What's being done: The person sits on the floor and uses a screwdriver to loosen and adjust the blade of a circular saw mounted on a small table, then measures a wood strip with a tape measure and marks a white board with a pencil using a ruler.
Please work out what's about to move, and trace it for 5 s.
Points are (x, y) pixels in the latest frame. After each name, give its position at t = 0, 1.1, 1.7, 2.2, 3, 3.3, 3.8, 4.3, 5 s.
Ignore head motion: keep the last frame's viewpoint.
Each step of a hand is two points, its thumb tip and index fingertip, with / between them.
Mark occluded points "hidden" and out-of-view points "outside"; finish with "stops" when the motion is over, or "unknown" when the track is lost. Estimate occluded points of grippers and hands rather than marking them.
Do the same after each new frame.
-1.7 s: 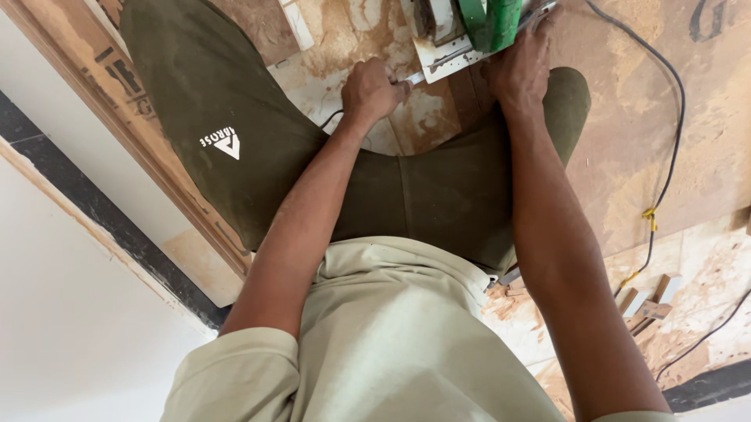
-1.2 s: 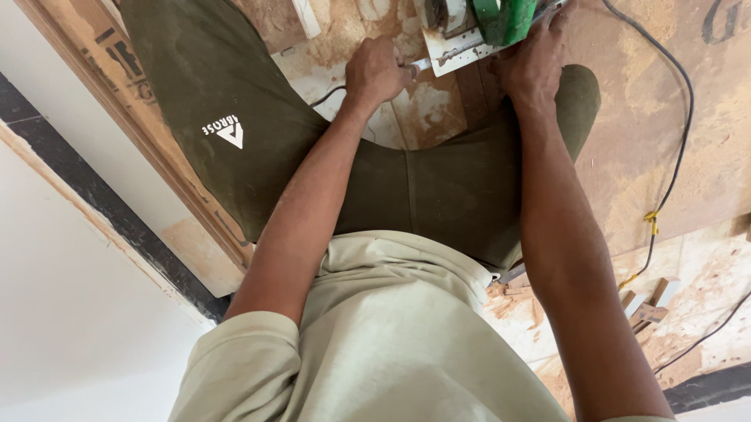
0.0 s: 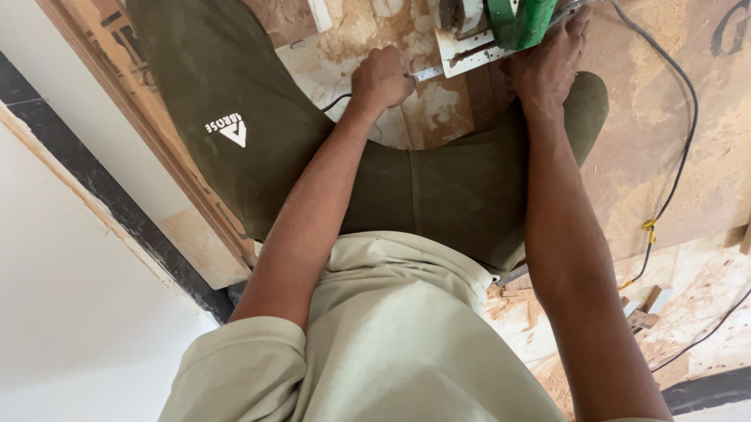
green circular saw with white base plate: (498, 16) outside outside outside outside outside outside outside outside
blue tape measure: (405, 77) outside hidden hidden hidden hidden hidden hidden outside
left hand: (414, 80)/(397, 69) outside outside outside outside outside outside outside outside
right hand: (505, 49)/outside (506, 68)/(587, 7) (521, 69)/(579, 18) outside outside outside outside (554, 196)/(562, 200) (574, 243)/(598, 225)

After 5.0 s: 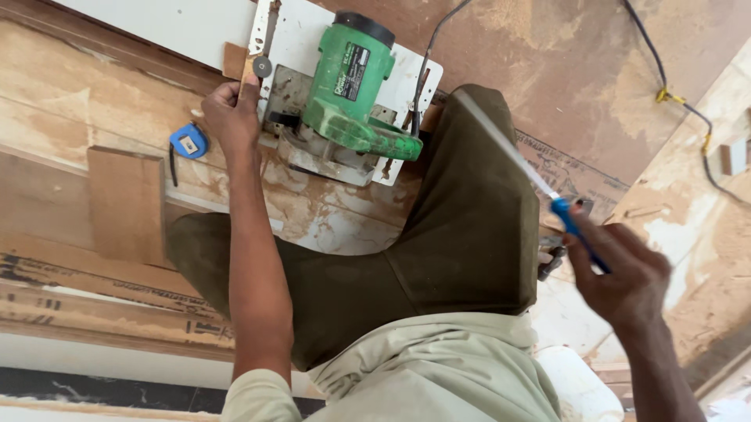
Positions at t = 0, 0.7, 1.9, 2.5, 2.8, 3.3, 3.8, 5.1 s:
blue-handled screwdriver: (537, 183) (482, 169) (488, 172) (484, 132) (469, 131) (484, 136) (518, 151) (304, 95)
left hand: (251, 75)/(255, 93) (254, 77)/(258, 94) (262, 76)/(267, 95) (265, 80)/(268, 95) (260, 77)/(259, 92) (423, 122)/(433, 98) (407, 75)/(405, 81) (211, 110)/(213, 100)
right hand: (571, 233)/(577, 209) (511, 217)/(504, 184) (535, 226)/(501, 193) (544, 165)/(516, 148) (516, 172)/(507, 130) (524, 173)/(512, 142) (533, 174)/(528, 158) (355, 116)/(340, 100)

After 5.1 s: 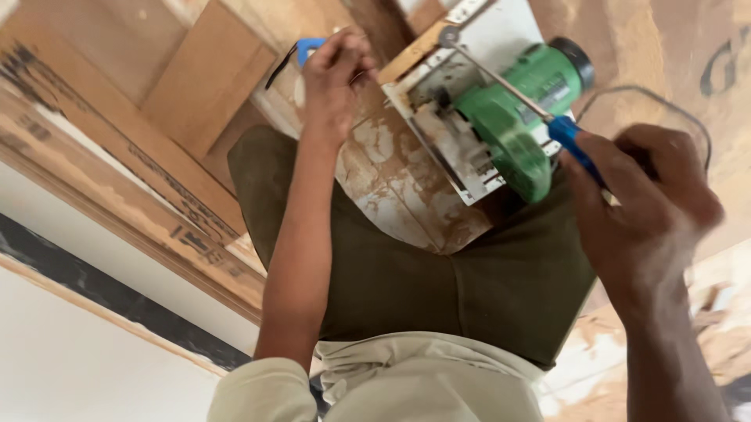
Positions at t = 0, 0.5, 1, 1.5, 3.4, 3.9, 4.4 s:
blue-handled screwdriver: (537, 110) (539, 91) (543, 93) (578, 48) (568, 26) (745, 253) (598, 205)
left hand: (350, 43)/(354, 34) (383, 44)/(389, 39) (388, 42)/(393, 37) (393, 40)/(398, 35) (464, 41)/(463, 34) (455, 37)/(455, 37) (367, 6)/(374, 11)
right hand: (568, 156)/(586, 139) (561, 145)/(572, 128) (557, 148)/(570, 126) (612, 67)/(635, 53) (593, 48)/(625, 21) (712, 257)/(695, 250) (571, 255)/(571, 254)

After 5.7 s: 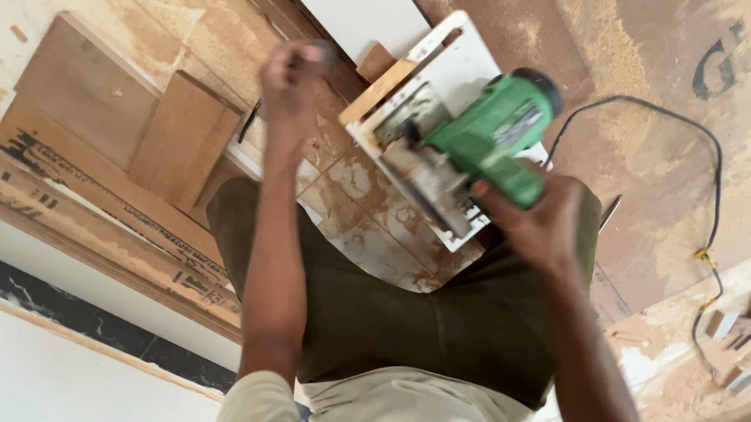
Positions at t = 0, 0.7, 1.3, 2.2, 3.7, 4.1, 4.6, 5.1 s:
green circular saw with white base plate: (462, 138) (603, 48) (612, 29) stops
round metal washer with screw: (323, 53) (389, 115) (455, 292) (513, 344) (439, 220) (447, 198) (445, 92) (429, 93)
left hand: (316, 47)/(319, 62) (375, 118)/(379, 130) (437, 263)/(454, 265) (501, 342)/(493, 330) (430, 226)/(421, 217) (438, 221)/(442, 205) (419, 122)/(410, 126) (420, 122)/(409, 118)
right hand: (482, 187)/(494, 171) (657, 48)/(646, 41) (471, 289)/(470, 279) (513, 333)/(520, 328) (459, 228)/(458, 219) (454, 200)/(460, 185) (453, 99)/(447, 91) (440, 94)/(434, 90)

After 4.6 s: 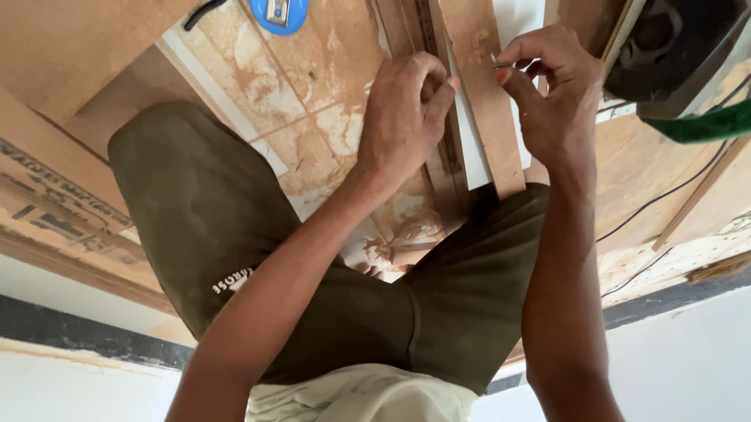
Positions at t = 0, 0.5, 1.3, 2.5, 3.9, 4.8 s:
narrow wood strip: (487, 88) (487, 88) (489, 93) (476, 32) (494, 138) (494, 138)
round metal washer with screw: (505, 66) (488, 61) (487, 57) (481, 51) (473, 45) (473, 45)
left hand: (454, 88)/(441, 88) (459, 91)/(450, 81) (473, 80)/(467, 28) (473, 67)/(477, 26) (379, 44)/(464, 39) (457, 145)/(464, 113)
right hand: (503, 75)/(504, 65) (494, 65)/(492, 57) (488, 52)/(491, 45) (495, 43)/(502, 66) (451, 113)/(455, 81) (520, 205)/(522, 197)

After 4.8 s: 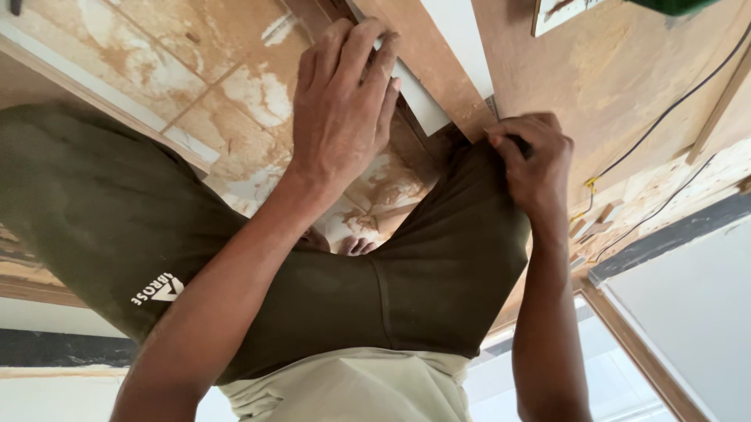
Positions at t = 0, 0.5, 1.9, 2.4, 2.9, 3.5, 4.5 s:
blue tape measure: outside outside outside outside (154, 56) (256, 160) (366, 127)
narrow wood strip: (432, 61) (432, 61) (432, 61) (484, 70) (394, 337) (299, 331) (299, 331)
round metal washer with screw: outside outside outside outside (401, 314) hidden hidden
light blue pencil: hidden hidden hidden hidden (348, 256) (367, 255) outside
left hand: (396, 80)/(390, 37) (387, 80)/(388, 38) (386, 53)/(392, 15) outside outside (210, 87)/(228, 71) (368, 100)/(355, 97)
right hand: (496, 138)/(496, 128) (479, 118)/(476, 110) (456, 98)/(477, 97) (467, 162)/(510, 140) (350, 309)/(348, 323) (366, 246)/(362, 248) (461, 1)/outside

